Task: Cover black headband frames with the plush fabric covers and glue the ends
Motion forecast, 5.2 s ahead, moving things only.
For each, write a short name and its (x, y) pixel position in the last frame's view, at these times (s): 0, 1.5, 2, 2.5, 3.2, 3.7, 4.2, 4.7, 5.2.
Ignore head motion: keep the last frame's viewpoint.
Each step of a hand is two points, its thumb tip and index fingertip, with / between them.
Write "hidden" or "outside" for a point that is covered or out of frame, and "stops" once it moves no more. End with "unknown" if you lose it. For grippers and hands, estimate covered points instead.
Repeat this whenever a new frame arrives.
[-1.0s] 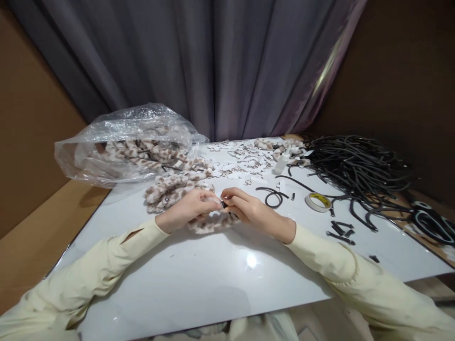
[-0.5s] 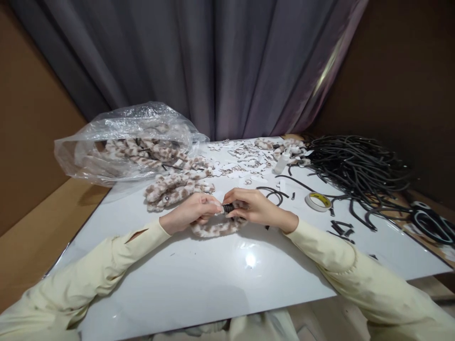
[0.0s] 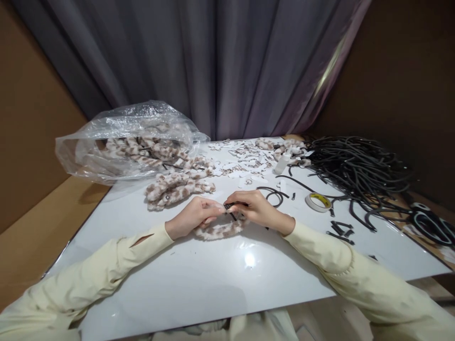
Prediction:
left hand: (227, 210)/(215, 219) (227, 213)/(225, 222) (226, 212)/(227, 219) (225, 211)/(227, 217) (225, 207)/(226, 215) (224, 207)/(213, 214) (220, 208)/(213, 214) (220, 211)/(216, 217) (220, 211)/(216, 216)
right hand: (229, 208)/(226, 208) (230, 216)/(235, 205) (228, 213)/(226, 209) (232, 208)/(229, 209) (229, 211)/(227, 209) (234, 208)/(226, 210) (223, 226)/(228, 219) (226, 218)/(226, 218) (228, 218)/(226, 220)

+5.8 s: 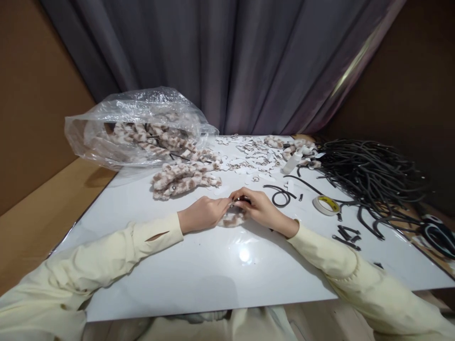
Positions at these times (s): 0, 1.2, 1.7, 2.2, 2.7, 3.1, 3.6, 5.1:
spotted plush-covered headband: (231, 218) (231, 208) (233, 210) (235, 214) (240, 217) (240, 220) (243, 222) (235, 225)
left hand: (227, 209)/(228, 208) (235, 201)/(236, 205) (230, 205)/(233, 208) (231, 207)/(232, 214) (231, 205)/(227, 215) (233, 208)/(227, 218) (234, 211)/(231, 221) (234, 203)/(234, 212)

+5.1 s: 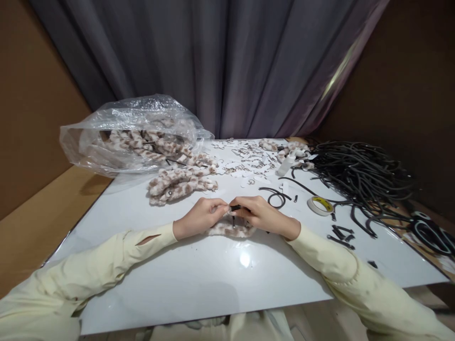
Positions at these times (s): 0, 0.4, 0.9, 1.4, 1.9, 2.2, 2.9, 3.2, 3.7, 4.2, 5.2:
spotted plush-covered headband: (230, 228) (223, 227) (222, 230) (230, 231) (233, 229) (238, 233) (233, 230) (222, 206) (218, 203) (215, 200) (213, 199)
left hand: (229, 206)/(229, 216) (229, 205)/(221, 214) (227, 207)/(221, 215) (224, 208)/(225, 219) (229, 214)/(226, 220) (229, 225)/(229, 225) (225, 219)/(236, 214) (227, 208)/(231, 196) (223, 208)/(227, 209) (222, 214)/(230, 206) (223, 211)/(217, 215)
right hand: (234, 212)/(231, 213) (237, 209)/(227, 204) (235, 216)/(235, 223) (235, 206)/(233, 212) (230, 209)/(235, 210) (229, 216)/(237, 214) (232, 211)/(238, 218) (239, 202)/(231, 200) (237, 205)/(230, 198) (234, 208)/(227, 203) (239, 213)/(229, 212)

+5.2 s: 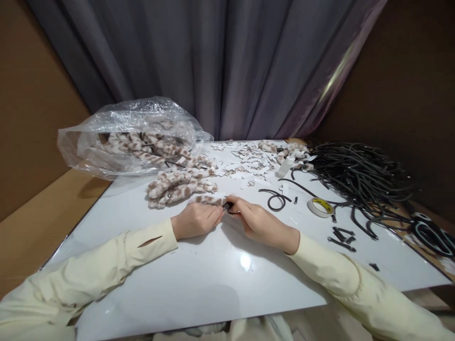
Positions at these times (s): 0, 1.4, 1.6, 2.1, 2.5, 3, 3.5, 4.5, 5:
spotted plush-covered headband: (213, 202) (211, 200) (216, 207) (212, 223) (206, 235) (206, 234) (206, 237) (212, 212) (227, 210)
left hand: (223, 214)/(216, 218) (221, 224)/(233, 220) (226, 224)/(232, 210) (234, 214)/(233, 221) (235, 226)/(231, 221) (235, 220)/(230, 228) (235, 230)/(232, 238) (231, 197)/(222, 210) (236, 210)/(232, 223)
right hand: (238, 216)/(228, 214) (231, 222)/(226, 221) (234, 219)/(227, 218) (233, 222)/(227, 213) (234, 223)/(219, 213) (231, 227)/(225, 224) (231, 231)/(224, 229) (229, 213)/(229, 209) (224, 226)/(229, 238)

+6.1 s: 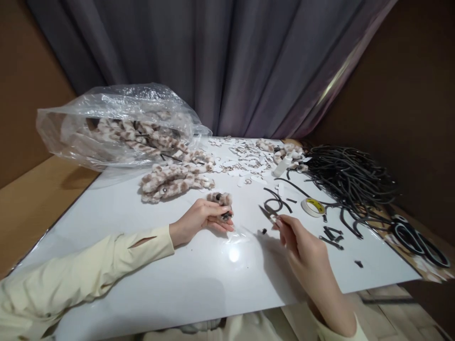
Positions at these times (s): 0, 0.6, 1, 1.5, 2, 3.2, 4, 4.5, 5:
pink thread snips: (274, 220) (244, 227) (242, 225) (243, 222) (245, 221) (248, 222) (243, 224) stops
left hand: (233, 208)/(233, 217) (233, 208)/(235, 217) (233, 205)/(234, 214) (233, 204)/(236, 212) (233, 203)/(234, 211) (228, 199)/(232, 208) (231, 204)/(234, 210) stops
right hand: (280, 226)/(273, 222) (244, 228)/(243, 232) (244, 226)/(240, 227) (244, 223)/(242, 228) (243, 222)/(242, 228) (245, 224)/(247, 234) (241, 225)/(239, 242) stops

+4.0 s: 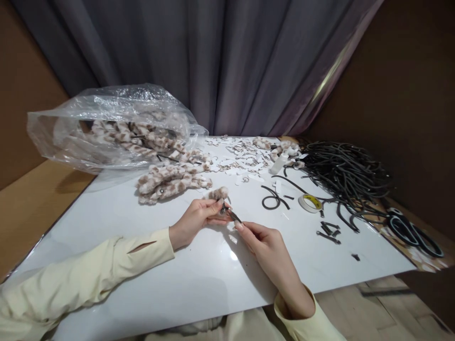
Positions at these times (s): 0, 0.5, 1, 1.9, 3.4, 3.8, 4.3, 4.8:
pink thread snips: (240, 222) (239, 221) (239, 221) (239, 225) (261, 217) (261, 218) (272, 222) (272, 222)
right hand: (238, 223)/(237, 240) (238, 222)/(235, 237) (238, 221)/(236, 238) (238, 225)/(245, 244) (257, 220)/(260, 228) (259, 220)/(260, 211) (278, 166)/(285, 166) (285, 168)/(279, 168)

